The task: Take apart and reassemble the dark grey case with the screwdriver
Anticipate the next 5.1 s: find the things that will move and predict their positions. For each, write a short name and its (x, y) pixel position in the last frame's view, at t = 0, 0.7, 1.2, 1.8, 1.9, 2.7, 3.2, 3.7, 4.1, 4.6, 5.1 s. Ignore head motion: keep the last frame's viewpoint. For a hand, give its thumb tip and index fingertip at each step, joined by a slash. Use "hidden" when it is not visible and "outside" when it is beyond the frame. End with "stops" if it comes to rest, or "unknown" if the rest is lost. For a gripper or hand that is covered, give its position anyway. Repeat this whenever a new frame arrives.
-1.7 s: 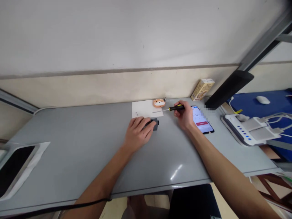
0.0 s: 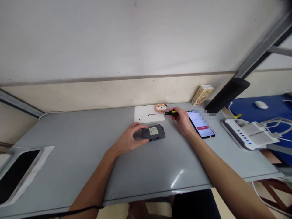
black and yellow screwdriver: (166, 113) (163, 120) (162, 121) (154, 118) (157, 117) (178, 116) (179, 116) (177, 116) (179, 116) (175, 115) (173, 133)
dark grey case base: (153, 133) (152, 131) (152, 131) (152, 131) (152, 131) (154, 131) (155, 131) (155, 130) (155, 132) (152, 130) (147, 133)
dark grey case cover with red lettering: (154, 136) (152, 130) (152, 130) (152, 130) (152, 130) (155, 130) (155, 130) (155, 129) (155, 130) (152, 130) (148, 133)
left hand: (147, 139)/(149, 130) (137, 125)/(143, 124) (137, 130)/(143, 129) (135, 128)/(142, 127) (134, 127)/(142, 125) (156, 131)/(157, 125) (160, 133)/(162, 126) (160, 131)/(160, 125) (157, 132)/(160, 127) (144, 133)/(143, 127) (141, 126)/(142, 127)
right hand: (175, 107)/(170, 111) (170, 114)/(168, 118) (170, 115)/(167, 119) (159, 115)/(156, 118) (162, 113)/(158, 116) (184, 105)/(183, 111) (185, 105)/(184, 111) (183, 105)/(183, 112) (186, 105)/(185, 112) (188, 102)/(182, 111) (177, 119)/(175, 132)

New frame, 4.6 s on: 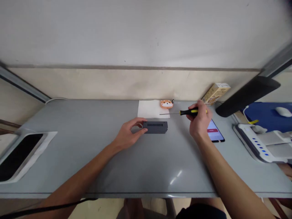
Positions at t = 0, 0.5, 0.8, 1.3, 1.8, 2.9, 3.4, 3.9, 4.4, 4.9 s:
black and yellow screwdriver: (182, 113) (179, 133) (172, 138) (158, 141) (162, 136) (177, 117) (179, 115) (174, 120) (174, 122) (178, 121)
dark grey case base: (155, 127) (149, 130) (150, 130) (150, 130) (150, 130) (150, 130) (150, 130) (148, 137) (145, 136) (148, 147)
dark grey case cover with red lettering: (155, 127) (150, 129) (151, 129) (151, 129) (151, 129) (151, 129) (151, 129) (149, 136) (146, 136) (149, 146)
left hand: (146, 129)/(146, 122) (143, 121)/(144, 122) (139, 121)/(143, 119) (136, 121)/(140, 119) (145, 144)/(145, 139) (148, 112)/(147, 113) (144, 115)/(145, 113) (146, 126)/(150, 118) (148, 123)/(152, 125) (151, 129)/(155, 129)
right hand: (199, 100)/(191, 109) (185, 118)/(181, 132) (176, 123)/(174, 139) (162, 133)/(160, 142) (171, 122)/(164, 133) (187, 106)/(179, 113) (191, 105)/(183, 112) (183, 109)/(177, 118) (182, 110)/(176, 120) (187, 108)/(181, 118)

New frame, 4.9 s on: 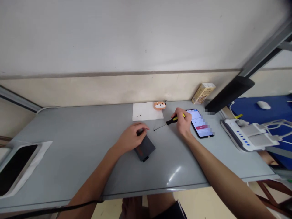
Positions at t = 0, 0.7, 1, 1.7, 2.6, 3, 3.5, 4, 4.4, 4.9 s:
black and yellow screwdriver: (171, 122) (166, 118) (165, 119) (160, 115) (162, 115) (169, 116) (180, 125) (177, 126) (156, 137) (175, 125)
dark grey case base: (144, 148) (143, 150) (143, 150) (143, 150) (143, 150) (143, 149) (151, 133) (150, 133) stops
dark grey case cover with red lettering: (145, 147) (143, 149) (143, 149) (143, 149) (143, 149) (144, 148) (153, 133) (153, 132) (151, 133) (166, 131)
tiny black screw: (154, 130) (148, 125) (148, 126) (144, 116) (141, 115) stops
left hand: (146, 131)/(150, 131) (148, 126)/(149, 128) (146, 127)/(147, 130) (135, 115)/(137, 115) (136, 112)/(138, 114) (137, 151)/(145, 132) (150, 143)/(149, 127) (151, 142)/(149, 126) (149, 144)/(148, 124) (143, 140)/(143, 125)
right hand: (178, 109)/(173, 118) (176, 107)/(171, 114) (174, 107)/(170, 115) (170, 107)/(163, 114) (173, 106)/(164, 113) (180, 104)/(171, 114) (184, 109)/(180, 124) (188, 111)/(178, 126) (161, 128)/(158, 138) (181, 109)/(174, 124)

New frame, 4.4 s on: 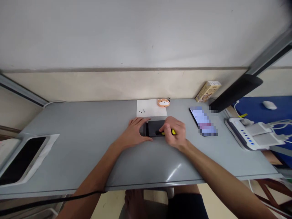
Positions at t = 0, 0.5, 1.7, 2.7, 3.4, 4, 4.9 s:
black and yellow screwdriver: (162, 132) (180, 122) (163, 113) (166, 112) (157, 119) (163, 115) (189, 102)
dark grey case cover with red lettering: (156, 128) (172, 126) (176, 127) stops
left hand: (153, 140)/(152, 120) (147, 136)/(147, 121) (156, 133)/(156, 128) (155, 133)/(155, 128) (138, 122)/(139, 123) (145, 128)/(146, 130) (157, 123)/(158, 114)
right hand: (167, 123)/(163, 133) (187, 106)/(179, 120) (170, 97)/(162, 103) (172, 101)/(166, 109) (161, 109)/(159, 117) (176, 102)/(174, 109) (204, 91)/(198, 98)

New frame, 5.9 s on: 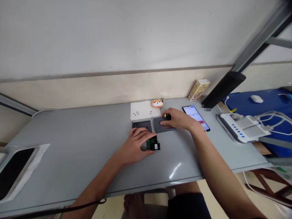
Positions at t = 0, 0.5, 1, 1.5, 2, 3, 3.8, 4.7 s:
left hand: (154, 151)/(156, 136) (135, 125)/(137, 123) (131, 123)/(133, 118) (130, 122)/(133, 119) (131, 123)/(133, 119) (131, 124)/(133, 119) (133, 125)/(134, 119) (133, 125)/(134, 121)
right hand: (162, 123)/(163, 119) (159, 122)/(161, 119) (158, 113)/(157, 110) (158, 110)/(157, 114) (159, 109)/(158, 114) (159, 109)/(157, 113) (157, 118)/(157, 119) (156, 117)/(157, 118)

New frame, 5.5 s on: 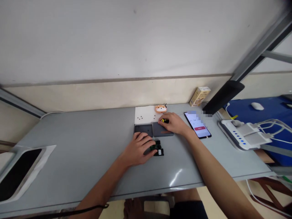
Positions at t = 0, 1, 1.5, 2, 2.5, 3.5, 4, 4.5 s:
black and yellow screwdriver: (165, 120) (170, 111) (172, 111) (163, 122) (163, 122) (163, 121) (161, 122) (164, 118)
left hand: (154, 150)/(155, 146) (134, 130)/(135, 125) stops
right hand: (159, 122)/(160, 124) (165, 108)/(162, 114) (167, 108)/(165, 112) (157, 126)/(158, 122) (158, 125)/(159, 123) (157, 124)/(159, 122) (156, 124)/(158, 123) (160, 120)/(159, 121)

